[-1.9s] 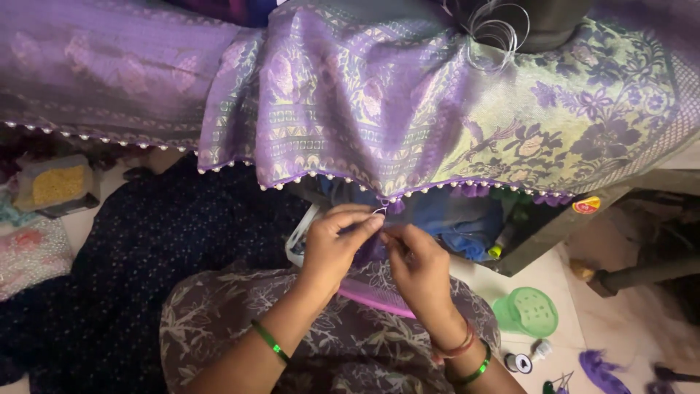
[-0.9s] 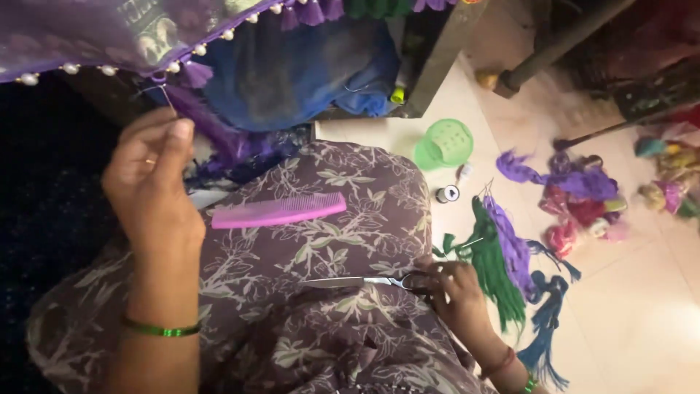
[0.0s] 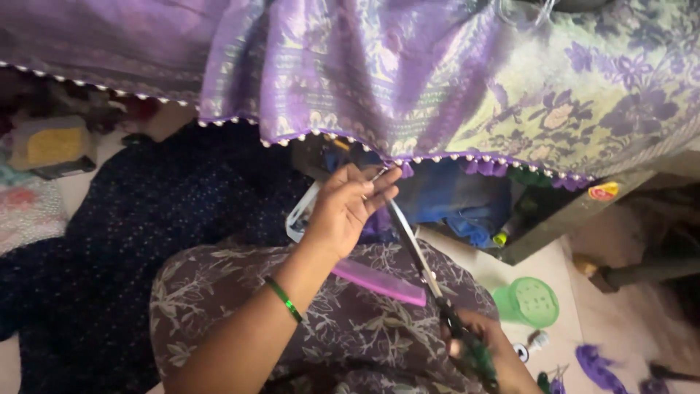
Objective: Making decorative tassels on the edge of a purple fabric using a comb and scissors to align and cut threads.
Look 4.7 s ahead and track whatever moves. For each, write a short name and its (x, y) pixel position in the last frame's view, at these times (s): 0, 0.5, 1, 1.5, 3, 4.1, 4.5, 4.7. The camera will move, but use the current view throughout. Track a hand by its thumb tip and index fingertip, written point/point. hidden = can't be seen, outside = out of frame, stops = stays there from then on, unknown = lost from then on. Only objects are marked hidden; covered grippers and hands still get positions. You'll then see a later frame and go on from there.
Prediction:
black-handled scissors: (431, 281) (423, 269) (429, 282) (484, 273) (434, 202) (418, 315) (413, 352) (413, 352)
purple thread bundle: (378, 219) (373, 220) (370, 219) (372, 199) (381, 196) (318, 307) (298, 281) (334, 241)
left hand: (366, 185)/(358, 186) (366, 189)/(357, 195) (361, 186)/(363, 183) (387, 168)/(388, 164) (383, 189)/(389, 190) (297, 315)/(308, 320) (263, 276)/(275, 277) (300, 232)/(312, 233)
right hand: (445, 350)/(446, 341) (442, 318)/(440, 324) (435, 336)/(441, 326) (488, 337)/(494, 323) (450, 255)/(474, 227) (356, 286)/(342, 275) (337, 263)/(329, 256) (382, 238)/(378, 235)

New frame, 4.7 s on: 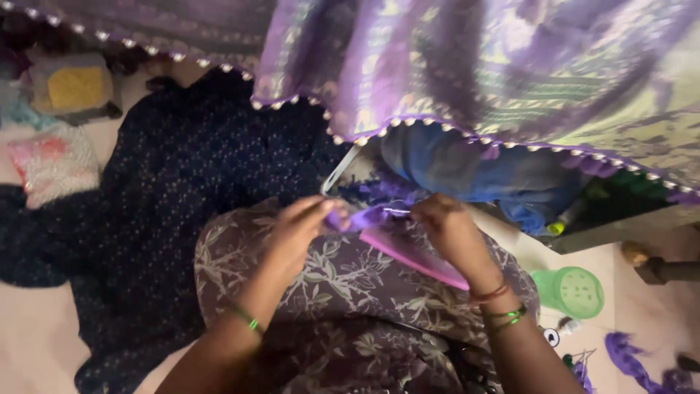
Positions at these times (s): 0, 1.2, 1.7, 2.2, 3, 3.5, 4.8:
pink comb: (413, 258) (413, 258) (413, 258) (413, 258) (393, 245) (496, 244) (512, 285)
purple thread bundle: (363, 219) (429, 207) (474, 244) (464, 239) (355, 213) (368, 212) (492, 298)
left hand: (326, 208)/(338, 207) (441, 232)/(432, 180) (391, 247)/(388, 236) (363, 257)/(364, 252) (324, 209)/(329, 209) (368, 198)/(369, 194) (464, 313)/(465, 314)
right hand: (418, 219)/(415, 216) (442, 207)/(450, 201) (528, 216)/(544, 210) (552, 228)/(565, 231) (431, 271)/(430, 248) (514, 295)/(526, 271) (525, 337)/(536, 324)

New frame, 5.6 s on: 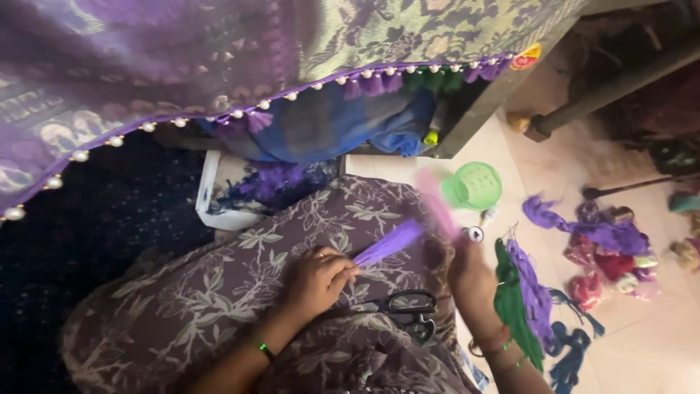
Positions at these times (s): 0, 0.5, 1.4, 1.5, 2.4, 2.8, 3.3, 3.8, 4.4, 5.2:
pink comb: (437, 206) (413, 232) (397, 251) (445, 221) (319, 320) stops
purple thread bundle: (387, 244) (373, 245) (375, 246) (378, 244) (336, 255) (305, 237) (377, 247) (345, 249) (281, 179) (232, 200)
left hand: (350, 271)/(353, 271) (348, 270)/(350, 269) (341, 277)/(344, 276) (341, 277)/(344, 277) (313, 258)/(314, 255) (308, 268)/(301, 263) (237, 147)/(233, 124) (222, 159)/(229, 137) (238, 182)/(241, 178) (221, 182)/(239, 191)
right hand: (451, 256)/(452, 246) (440, 274)/(437, 264) (452, 275)/(449, 259) (458, 268)/(456, 257) (373, 273)/(358, 247) (341, 204)/(335, 198) (384, 198)/(382, 190) (357, 210)/(355, 200) (277, 176)/(279, 179) (246, 189)/(272, 160)

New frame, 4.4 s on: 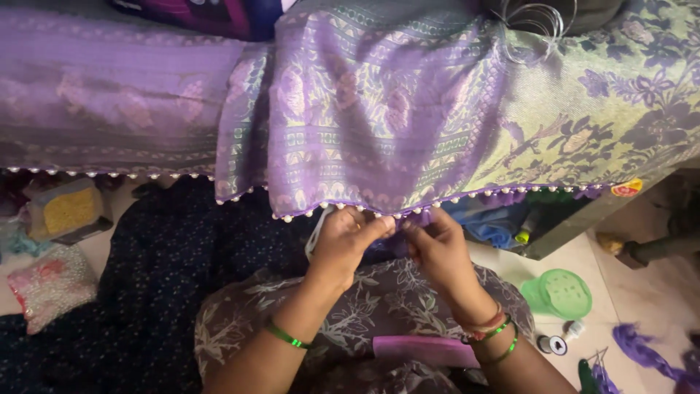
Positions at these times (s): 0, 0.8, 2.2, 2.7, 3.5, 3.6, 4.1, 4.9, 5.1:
purple thread bundle: (409, 228) (386, 235) (423, 183) (440, 268) (395, 228) (394, 235) (405, 242) (400, 243) (399, 239)
left hand: (387, 222)/(387, 220) (383, 220)/(389, 230) (388, 208)/(406, 216) (402, 233)/(404, 225) (392, 223)/(401, 227) (389, 225)/(392, 223) (405, 218)/(413, 222) (402, 214)/(405, 212) (406, 215)/(412, 218)
right hand: (407, 225)/(407, 227) (400, 230)/(427, 215) (507, 100)/(512, 92) (565, 295)/(543, 298) (407, 210)/(397, 217) (402, 209)/(395, 214) (411, 226)/(397, 235) (555, 61)/(560, 72) (439, 223)/(435, 227)

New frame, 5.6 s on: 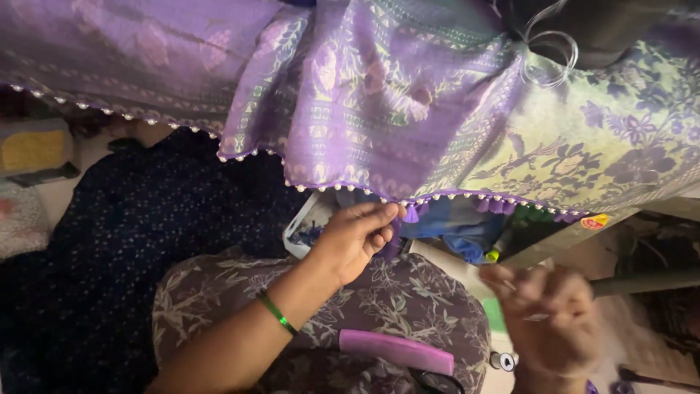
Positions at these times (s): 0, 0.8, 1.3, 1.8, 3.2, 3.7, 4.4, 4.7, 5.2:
purple thread bundle: (392, 241) (390, 236) (387, 236) (381, 227) (372, 242) (354, 230) (374, 240) (368, 239) (377, 236)
left hand: (389, 210)/(398, 213) (392, 211)/(403, 216) (398, 212)/(402, 216) (392, 209)/(392, 213) (380, 217)/(385, 210) (368, 216)/(364, 212) (380, 221)/(383, 213) (376, 219)/(368, 212) (386, 215)/(386, 212)
right hand: (542, 312)/(535, 309) (415, 292)/(417, 244) (437, 264)/(440, 229) (417, 242)/(417, 231) (410, 222)/(401, 207) (371, 203)/(355, 192) (415, 232)/(404, 222) (385, 212)/(362, 203) (403, 207)/(403, 199)

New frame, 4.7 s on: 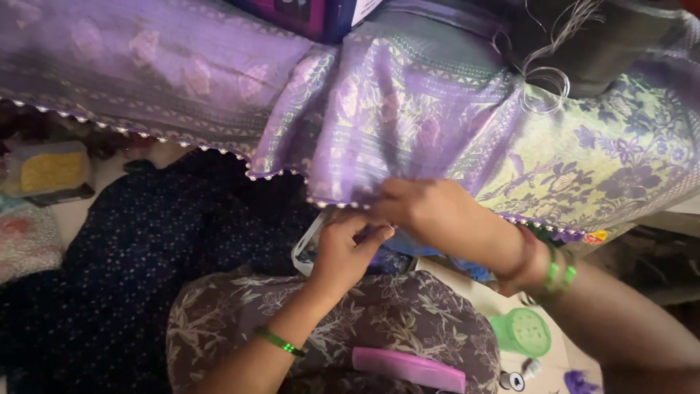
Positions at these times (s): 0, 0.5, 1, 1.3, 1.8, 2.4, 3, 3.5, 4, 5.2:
purple thread bundle: (381, 250) (387, 248) (389, 243) (393, 245) (405, 246) (401, 244) (401, 251) (412, 258) (410, 239) (395, 242)
left hand: (389, 231)/(381, 224) (396, 228)/(396, 226) (389, 223)/(384, 223) (395, 230)/(389, 227) (407, 238)/(402, 234) (403, 238)/(402, 232) (390, 238)/(389, 228) (391, 240)/(394, 237) (402, 246)/(401, 241) (389, 218)/(384, 219)
right hand: (399, 223)/(378, 214) (413, 220)/(412, 212) (409, 225)/(406, 226) (407, 227)/(406, 227) (415, 230)/(418, 225) (427, 234)/(421, 222) (408, 243)/(404, 227) (415, 241)/(414, 228) (425, 218)/(421, 211) (425, 238)/(408, 227)

